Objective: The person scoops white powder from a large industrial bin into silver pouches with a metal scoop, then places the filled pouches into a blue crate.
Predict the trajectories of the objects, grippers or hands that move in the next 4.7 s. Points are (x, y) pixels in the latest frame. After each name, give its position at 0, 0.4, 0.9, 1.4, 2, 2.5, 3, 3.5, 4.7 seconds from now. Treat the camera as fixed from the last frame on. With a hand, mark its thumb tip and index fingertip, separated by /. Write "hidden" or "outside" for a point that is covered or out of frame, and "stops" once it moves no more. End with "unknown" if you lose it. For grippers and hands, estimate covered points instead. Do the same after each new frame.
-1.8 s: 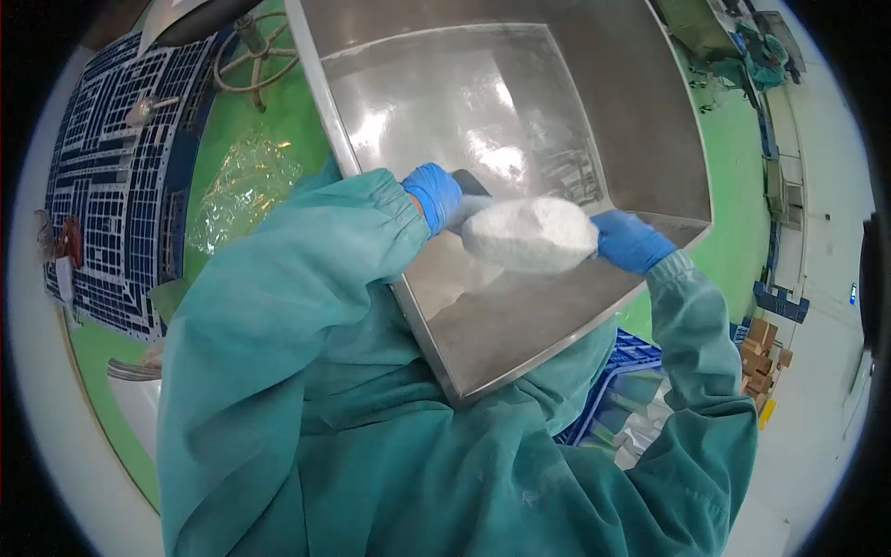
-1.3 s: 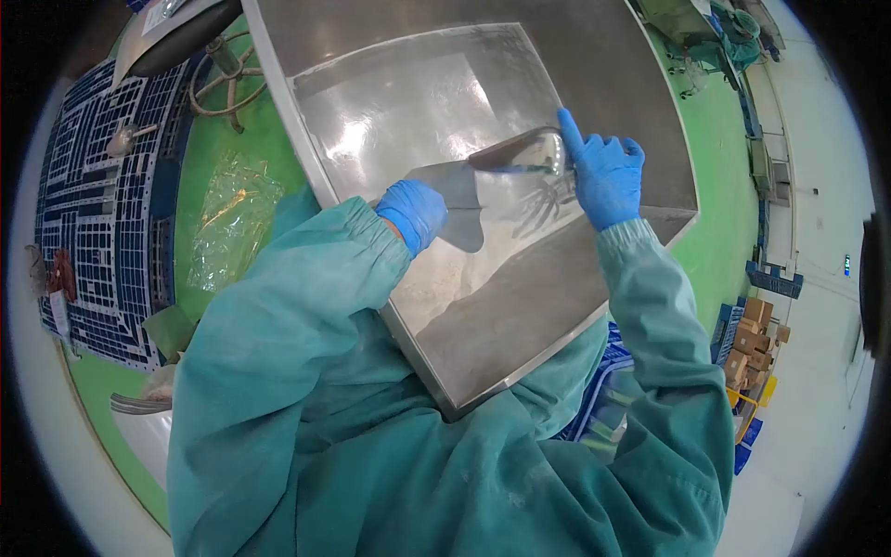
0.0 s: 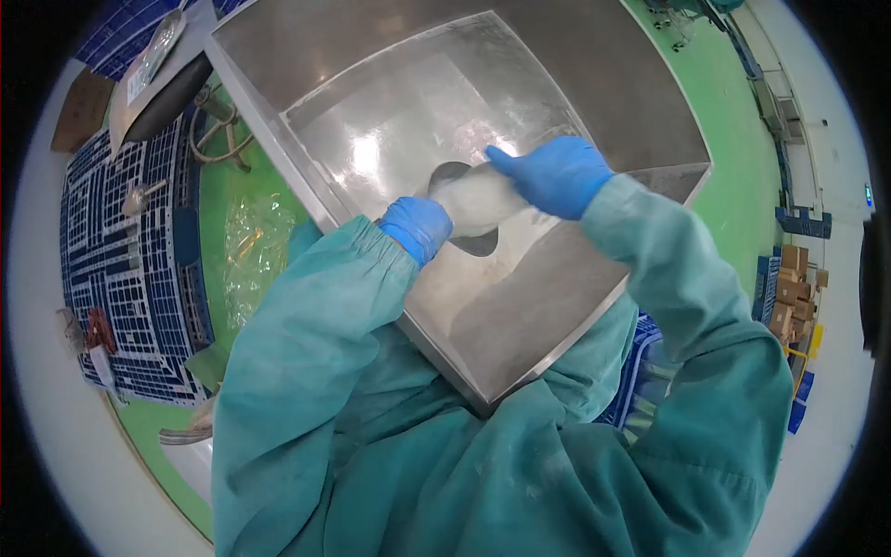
metal scoop: (476, 199) (531, 136) (456, 298) (533, 212) (515, 199) (485, 254) stops
silver pouch: (466, 230) (443, 188) (441, 190) (438, 185) (444, 202) (449, 221) (510, 207) (615, 348) (724, 367)
left hand: (502, 211)/(510, 206) (429, 225)/(427, 222) (428, 226)/(426, 223) (452, 223)/(450, 222) (453, 235)/(444, 234) (443, 248)/(446, 237) (462, 262)/(461, 262) (574, 376)/(578, 370) (727, 335)/(731, 339)
right hand: (541, 179)/(500, 155) (571, 139)/(545, 117) (487, 276)/(469, 269) (599, 206)/(564, 196) (545, 210)/(534, 198) (461, 206)/(459, 206) (568, 189)/(563, 182) (661, 308)/(657, 298) (735, 392)/(726, 393)

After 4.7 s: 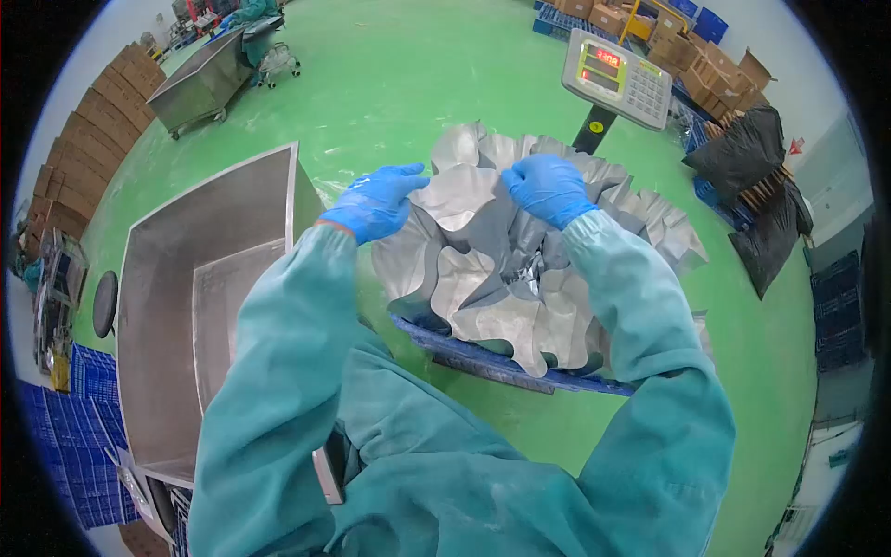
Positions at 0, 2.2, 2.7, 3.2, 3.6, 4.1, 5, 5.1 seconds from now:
silver pouch: hidden hidden hidden hidden (172, 488) (191, 467) (189, 440) (190, 439)

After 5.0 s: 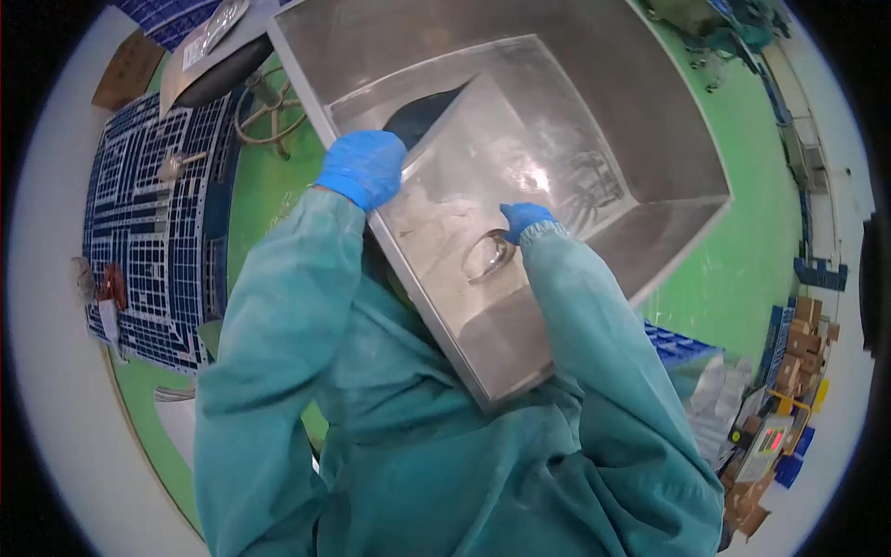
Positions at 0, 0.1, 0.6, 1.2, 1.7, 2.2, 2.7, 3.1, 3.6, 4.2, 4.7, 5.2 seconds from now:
metal scoop: (489, 256) (489, 254) (449, 228) (468, 287) (497, 295) (502, 196) (532, 176) (472, 283) (488, 299) (484, 164) (528, 197) (462, 291)
silver pouch: (422, 118) (427, 121) (417, 90) (416, 96) (457, 136) (462, 188) (466, 189) (464, 172) (468, 177) (473, 189) (469, 168) (465, 155)
left hand: (391, 160)/(387, 161) (393, 156)/(389, 157) (399, 132)/(399, 123) (398, 135)/(397, 127) (418, 172)/(423, 164) (434, 212)/(437, 210) (448, 202)/(446, 197) (438, 193)/(437, 192) (445, 190)/(442, 188) (510, 173)/(513, 175) (439, 194)/(439, 193) (438, 182)/(438, 177)
right hand: (507, 232)/(508, 213) (508, 232)/(507, 212) (484, 195)/(448, 193) (496, 271)/(471, 257) (527, 277)/(510, 278) (553, 182)/(546, 174) (573, 171)/(545, 153) (511, 275)/(481, 260) (526, 273)/(497, 268) (533, 140)/(504, 121) (548, 179)/(536, 165) (498, 272)/(468, 262)

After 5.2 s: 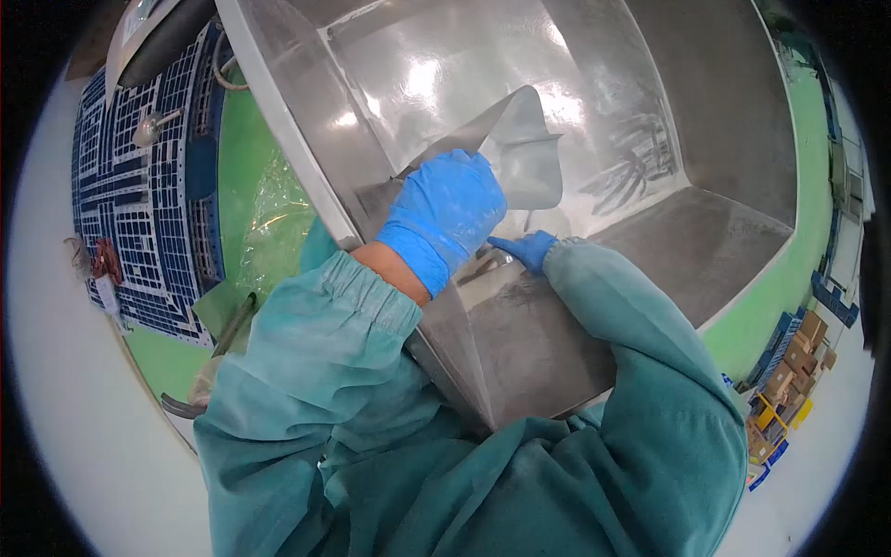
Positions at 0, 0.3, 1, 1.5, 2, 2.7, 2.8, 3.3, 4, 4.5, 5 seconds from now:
metal scoop: (480, 267) (494, 278) (610, 216) (535, 243) (554, 278) (525, 234) (524, 205) (525, 237) (500, 276) (580, 150) (616, 157)
silver pouch: (512, 153) (524, 172) (535, 182) (510, 185) (508, 184) (418, 128) (419, 125) (420, 125) (436, 129) (438, 140) (456, 156)
left hand: (467, 191)/(468, 183) (477, 191)/(473, 185) (480, 209)/(479, 206) (457, 220)/(458, 217) (444, 227)/(446, 223) (446, 197)/(445, 199) (447, 200)/(446, 200) (453, 199)/(452, 194) (473, 214)/(465, 207) (460, 222)/(458, 217) (476, 229)/(473, 223)
right hand: (525, 256)/(492, 240) (527, 261)/(506, 247) (663, 200)/(675, 195) (562, 226)/(567, 213) (572, 159)/(569, 162) (560, 214)/(540, 197) (574, 190)/(542, 174) (575, 237)/(549, 211) (529, 252)/(509, 240) (663, 110)/(641, 78) (654, 94)/(659, 91)

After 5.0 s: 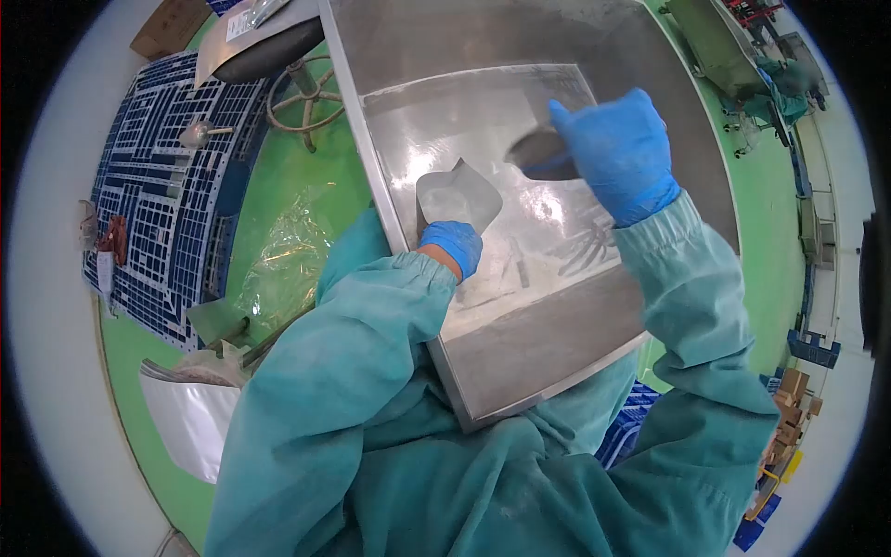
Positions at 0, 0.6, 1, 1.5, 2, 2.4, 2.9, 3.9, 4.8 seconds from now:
metal scoop: (543, 153) (522, 276) stops
silver pouch: (457, 198) (456, 204) (476, 203) (590, 340) outside (708, 548) (674, 524) (687, 538) (687, 538)
left hand: (465, 252)/(463, 251) (470, 270)/(457, 261) (456, 254)/(453, 251) (563, 425)/(566, 422) unknown
right hand: (571, 134)/(577, 134) (516, 202)/(518, 184) (515, 180)/(512, 172) (642, 315)/(644, 311) unknown

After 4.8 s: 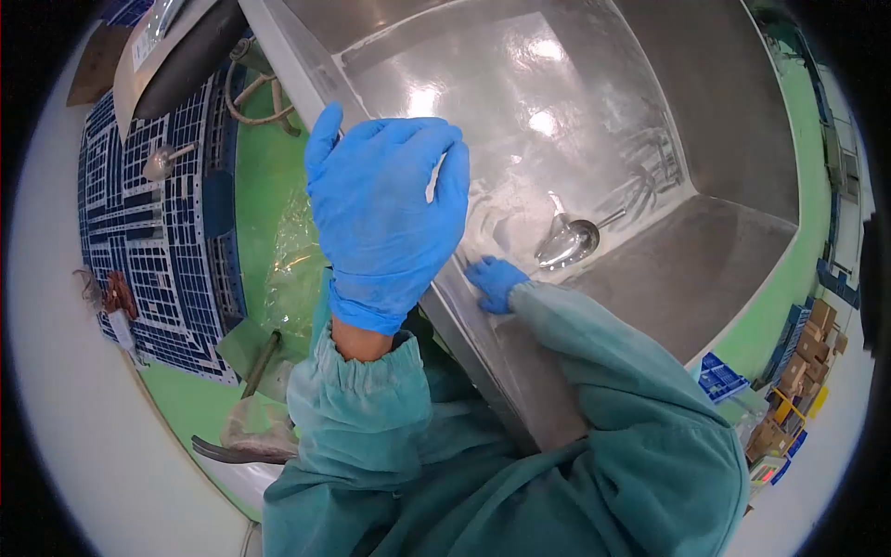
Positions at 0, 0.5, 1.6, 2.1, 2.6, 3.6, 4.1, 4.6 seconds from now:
metal scoop: (568, 244) (568, 244) (568, 244) (568, 244) (568, 244) (554, 228) (542, 258) (546, 247)
left hand: (453, 148)/(457, 137) (461, 151)/(451, 141) (461, 159)/(428, 153) (460, 157)/(428, 150) (473, 169)/(433, 162) (434, 92)/(416, 95) (423, 86)/(421, 97) (436, 84)/(430, 99)
right hand: (481, 292)/(468, 268) (495, 318)/(498, 311) (744, 500)/(742, 498) (739, 507)/(737, 502) (730, 300)/(719, 291) (588, 208)/(568, 194) (573, 241)/(540, 232) (574, 231)/(551, 218)

